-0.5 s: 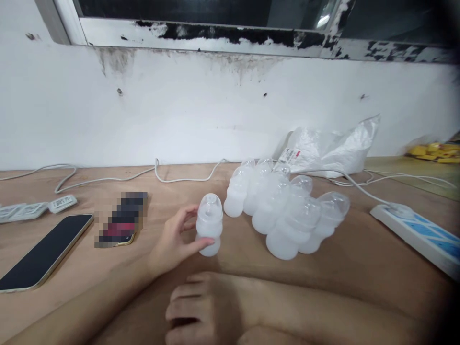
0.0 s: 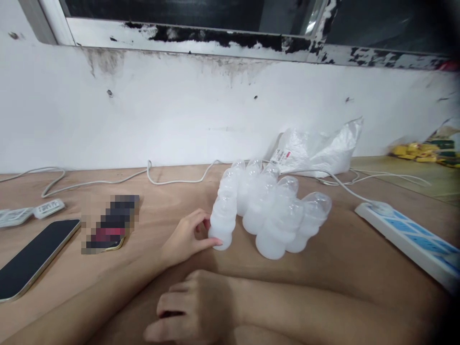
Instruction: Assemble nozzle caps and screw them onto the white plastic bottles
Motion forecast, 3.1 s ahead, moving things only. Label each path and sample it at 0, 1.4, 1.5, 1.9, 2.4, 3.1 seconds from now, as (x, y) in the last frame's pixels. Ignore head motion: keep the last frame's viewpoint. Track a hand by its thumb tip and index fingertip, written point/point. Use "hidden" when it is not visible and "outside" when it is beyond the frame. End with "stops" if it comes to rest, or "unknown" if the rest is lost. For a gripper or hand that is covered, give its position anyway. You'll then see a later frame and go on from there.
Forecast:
white plastic bottle with clear cap: (224, 220) (238, 212) stops
left hand: (223, 241)/(215, 227) (181, 258)/(191, 239) (169, 274)/(183, 246) (166, 288)/(182, 248) stops
right hand: (164, 332)/(152, 331) (175, 316)/(167, 308) (182, 298)/(174, 287) (191, 289)/(180, 251) stops

